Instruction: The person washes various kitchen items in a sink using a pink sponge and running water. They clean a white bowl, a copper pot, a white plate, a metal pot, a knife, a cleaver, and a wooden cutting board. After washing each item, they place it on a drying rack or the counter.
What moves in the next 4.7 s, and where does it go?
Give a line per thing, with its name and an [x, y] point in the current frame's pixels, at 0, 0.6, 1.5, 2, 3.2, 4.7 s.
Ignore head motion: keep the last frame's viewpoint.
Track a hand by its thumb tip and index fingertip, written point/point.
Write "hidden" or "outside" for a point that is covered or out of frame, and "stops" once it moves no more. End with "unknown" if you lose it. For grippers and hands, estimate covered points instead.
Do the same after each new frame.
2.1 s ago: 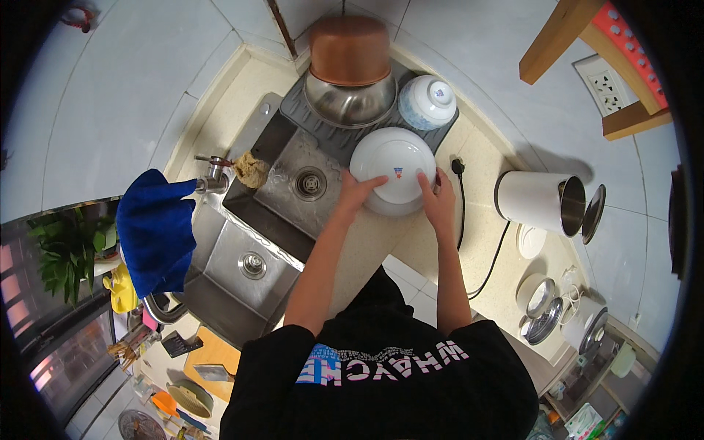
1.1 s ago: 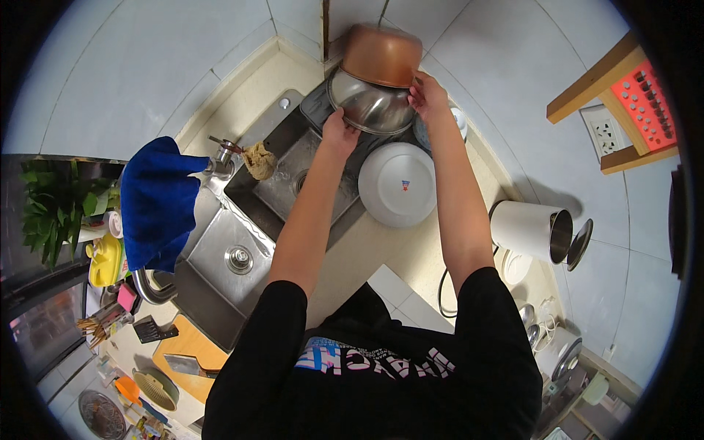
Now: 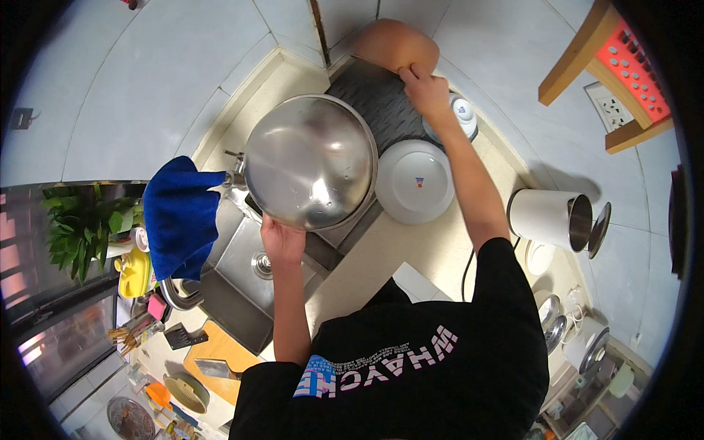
white plate with logo: [414, 181] [414, 181] [414, 181] [414, 181] [412, 179] [381, 82]
stainless steel bowl: [310, 162] [283, 161] [286, 106] [292, 108] [284, 111] [284, 111]
copper pot: [396, 47] [391, 77] [457, 191] [482, 200] [508, 223] [499, 246]
left hand: [268, 206]/[274, 188] [243, 178]/[253, 172] [258, 128]/[271, 116] [269, 135]/[267, 134] [394, 187]/[387, 180] [377, 85]/[354, 89]
right hand: [408, 83]/[401, 71] [418, 106]/[414, 102] [502, 202]/[508, 225] [521, 216]/[520, 231] [535, 246]/[535, 252] [531, 267]/[527, 291]

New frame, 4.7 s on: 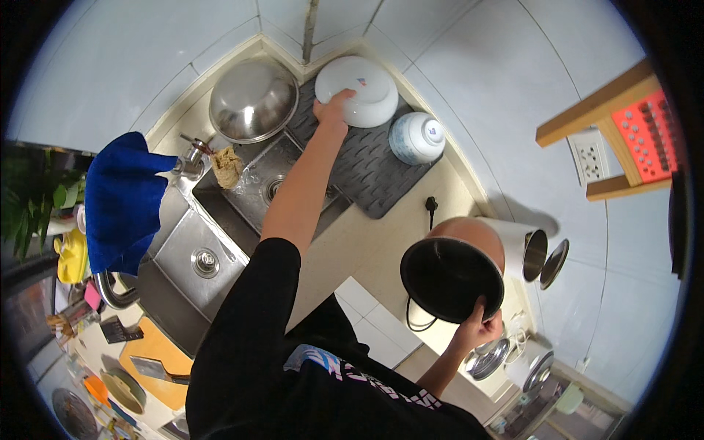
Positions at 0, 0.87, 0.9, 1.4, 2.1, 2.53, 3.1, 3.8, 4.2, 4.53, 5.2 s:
white plate with logo: [356, 90] [340, 83] stops
copper pot: [454, 272] [382, 183] [368, 183] [247, 185] [309, 195] [380, 98] [355, 112] [340, 140] stops
steel ladle: [213, 232] [213, 232] [213, 232] [213, 232] [213, 232] [213, 232] [213, 232] [201, 237] [195, 239] [173, 292] [238, 253]
left hand: [352, 93]/[327, 92] [285, 136]/[318, 151] [273, 146]/[309, 155] [210, 203]/[227, 182] [265, 187]/[283, 177] [364, 89]/[335, 82] [344, 127]/[322, 109] [214, 193]/[210, 193] [195, 243]/[191, 234] [151, 305]/[146, 300] [176, 385]/[173, 378]
right hand: [485, 294]/[478, 317] [405, 252]/[415, 261] [393, 248]/[404, 257] [307, 215]/[304, 200] [351, 161]/[347, 144] [397, 71]/[412, 69] [369, 88]/[387, 70] [362, 294]/[360, 291] [270, 287]/[264, 283] [198, 290]/[203, 280] [217, 268]/[221, 258]

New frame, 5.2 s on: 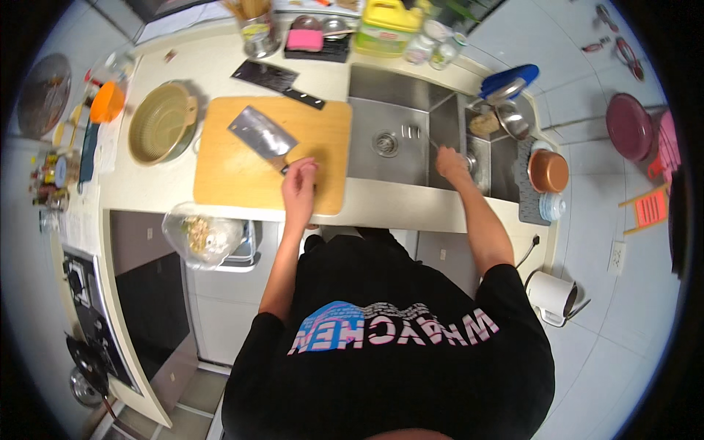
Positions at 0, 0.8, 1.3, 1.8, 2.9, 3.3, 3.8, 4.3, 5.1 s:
steel ladle: [456, 158] [314, 111] hidden hidden hidden hidden hidden hidden hidden
silver cleaver: [267, 136] [267, 136] [267, 136] [267, 136] [267, 136] [278, 150] [282, 158] [282, 151] [266, 166]
black patterned cleaver: [272, 79] [272, 79] [272, 79] [272, 79] [261, 95] [267, 131] [285, 148] [300, 139] [295, 126]
left hand: [309, 168]/[311, 161] [309, 108]/[317, 92] [233, 167]/[220, 162] [253, 165]/[243, 159] [246, 172]/[244, 169] [271, 272]/[274, 272] [266, 289]/[285, 283] [298, 216]/[298, 213] [285, 203]/[286, 200]
right hand: [438, 150]/[442, 149] [321, 115]/[315, 86] outside [239, 6]/outside [299, 129]/[311, 123] [302, 175]/[317, 161] [316, 203]/[325, 187] [322, 197]/[330, 187] [306, 80]/[308, 65]

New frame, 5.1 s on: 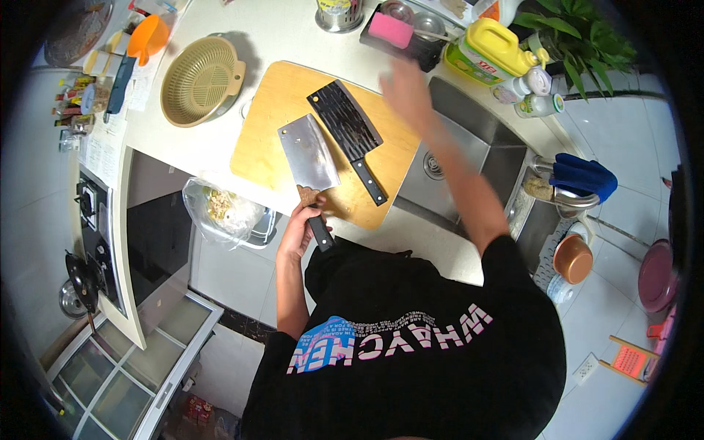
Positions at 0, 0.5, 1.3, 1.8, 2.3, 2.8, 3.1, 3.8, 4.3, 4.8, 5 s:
silver cleaver: [309, 159] [327, 157] [449, 171] [489, 182] [478, 192] [461, 188] [457, 182] [455, 178] [452, 175] [456, 174] [445, 175]
pink sponge: [391, 30] [405, 56] [558, 207] [545, 194] [530, 182] [487, 186] [468, 187] [484, 178] [510, 218] [476, 182] [480, 181]
left hand: [317, 209]/[319, 203] [330, 207]/[329, 215] [444, 202]/[435, 212] [484, 205]/[476, 214] [470, 205]/[466, 220] [456, 194]/[450, 214] [452, 191]/[447, 211] [448, 184]/[446, 207] [451, 214]/[441, 207] [441, 210]/[433, 199] [434, 210]/[428, 198]
right hand: [382, 79]/[390, 63] [395, 66]/[411, 51] [554, 199]/[561, 197] [560, 151]/[560, 152] [520, 182]/[531, 176] [483, 190]/[481, 181] [465, 200]/[462, 191] [481, 184]/[480, 177] [516, 215]/[509, 206] [467, 191]/[468, 182] [475, 186]/[477, 177]

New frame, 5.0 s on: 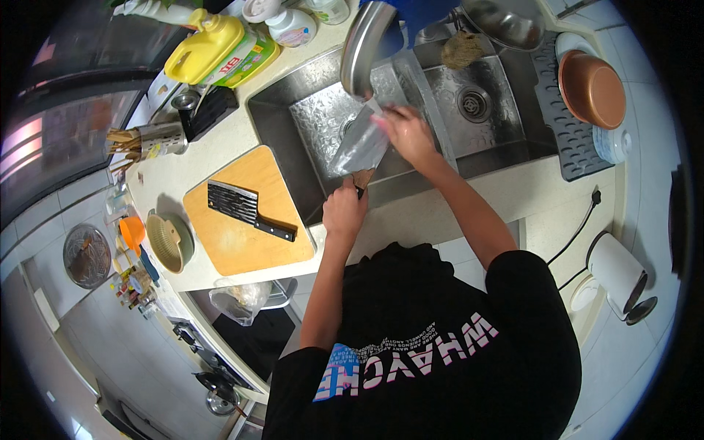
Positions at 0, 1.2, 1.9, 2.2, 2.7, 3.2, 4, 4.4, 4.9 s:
silver cleaver: [361, 143] [366, 149] [368, 154] [338, 135] [342, 140] hidden hidden hidden hidden
pink sponge: [381, 121] [383, 120] [395, 122] [392, 151] [387, 197] [400, 204] [409, 191] stops
left hand: [363, 192]/[349, 187] [357, 193]/[349, 184] [358, 197]/[346, 190] [341, 172]/[333, 181] [353, 176]/[358, 182] unknown
right hand: [385, 129]/[378, 120] [382, 118]/[383, 117] [391, 120]/[393, 116] [393, 133]/[387, 131] [377, 180]/[378, 181] [391, 189]/[389, 196] [403, 174]/[402, 181] stops

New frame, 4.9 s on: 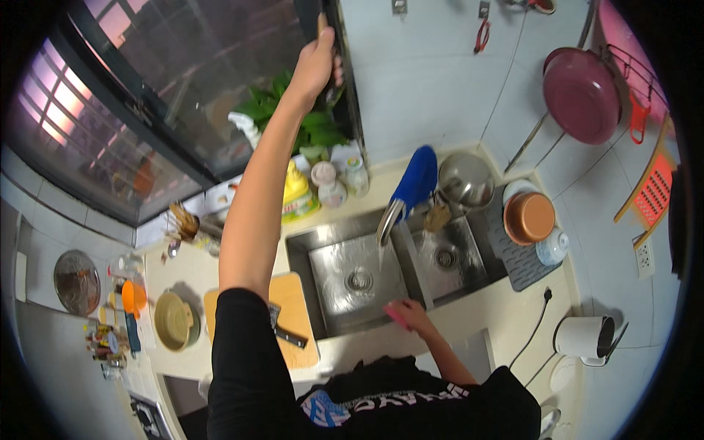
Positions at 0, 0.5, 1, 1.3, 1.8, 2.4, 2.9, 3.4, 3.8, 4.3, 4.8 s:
black patterned cleaver: [277, 324] [277, 324] [273, 305] [340, 269] [366, 275] [354, 270] [363, 276] [354, 275] [361, 280] [357, 285] [359, 290]
pink sponge: [397, 316] [400, 319] [390, 322] [408, 314] [398, 288] [364, 266] [388, 275] [411, 284] [393, 269] [371, 261] [349, 293]
left hand: [330, 30]/[335, 55] [292, 258]/[294, 267] [309, 322]/[306, 323] [351, 304]/[348, 314] [359, 299]/[359, 311] [341, 298]/[345, 311] [346, 304]/[348, 317] [343, 315]/[342, 321] [358, 314]/[350, 308] [346, 321]/[340, 312] [340, 331]/[337, 318]
right hand: [393, 303]/[391, 310] [397, 303]/[394, 310] [387, 309]/[385, 312] [416, 301]/[409, 303] [398, 289]/[399, 275] [365, 274]/[362, 271] [382, 255]/[377, 249] [418, 272]/[412, 272] [401, 258]/[385, 261] [369, 256]/[369, 250] [353, 288]/[351, 287]

